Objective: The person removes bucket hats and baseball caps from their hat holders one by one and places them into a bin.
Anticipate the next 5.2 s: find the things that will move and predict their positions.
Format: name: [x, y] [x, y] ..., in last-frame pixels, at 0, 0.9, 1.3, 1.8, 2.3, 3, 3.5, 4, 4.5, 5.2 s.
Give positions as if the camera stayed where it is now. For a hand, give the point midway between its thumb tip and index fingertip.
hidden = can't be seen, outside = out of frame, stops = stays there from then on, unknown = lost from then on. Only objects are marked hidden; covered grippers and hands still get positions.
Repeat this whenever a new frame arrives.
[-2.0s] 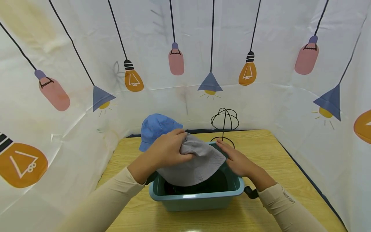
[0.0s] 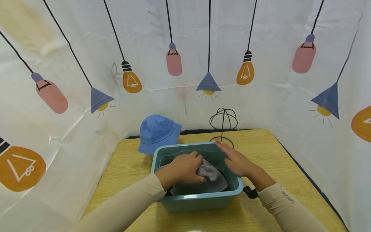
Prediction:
gray bucket hat: [203, 180] [204, 180] [201, 179] [202, 180] [203, 180] [203, 179] [201, 179] [202, 179] [202, 179] [194, 178]
left hand: [204, 172] [205, 179] [205, 173] [199, 181] [202, 190] [203, 187] [197, 184] [200, 189] [199, 189] [201, 170]

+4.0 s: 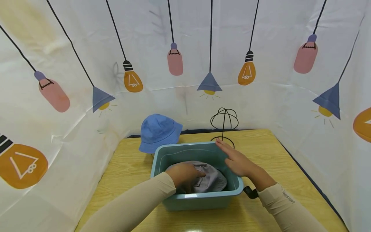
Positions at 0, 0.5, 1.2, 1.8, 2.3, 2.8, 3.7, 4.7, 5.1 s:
gray bucket hat: [203, 179] [202, 178] [195, 178] stops
left hand: [200, 189] [199, 188] [202, 170] [195, 156] [185, 140] [179, 130] [167, 123] [164, 124] [164, 124]

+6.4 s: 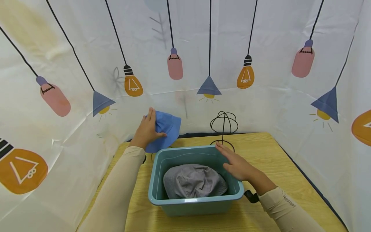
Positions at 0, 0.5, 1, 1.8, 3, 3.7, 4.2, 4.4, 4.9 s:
blue bucket hat: [163, 130] [162, 128] [160, 126] [152, 126] [157, 116] [163, 117] [169, 119] [173, 121] [180, 131]

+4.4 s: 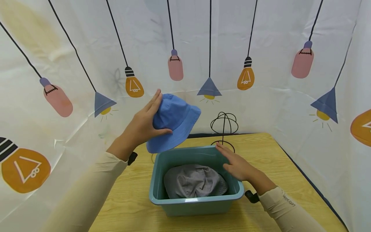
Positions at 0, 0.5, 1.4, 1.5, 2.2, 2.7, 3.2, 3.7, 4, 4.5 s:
blue bucket hat: [173, 121] [180, 130] [187, 148] [187, 151] [191, 164] [193, 168] [196, 169] [197, 169] [196, 169] [199, 173]
left hand: [167, 114] [173, 121] [183, 135] [185, 138] [193, 153] [198, 161] [202, 163] [199, 160] [199, 160] [202, 169]

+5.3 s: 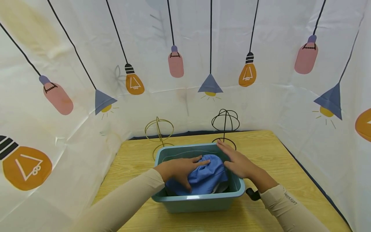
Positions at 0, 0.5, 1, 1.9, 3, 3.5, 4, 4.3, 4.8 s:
left hand: [203, 178] [204, 180] [208, 171] [207, 179] [206, 185] stops

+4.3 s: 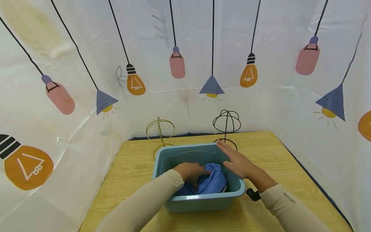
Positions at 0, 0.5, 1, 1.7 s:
blue bucket hat: [206, 180] [206, 180] [204, 179] [196, 176]
left hand: [207, 185] [207, 185] [207, 182] [185, 162]

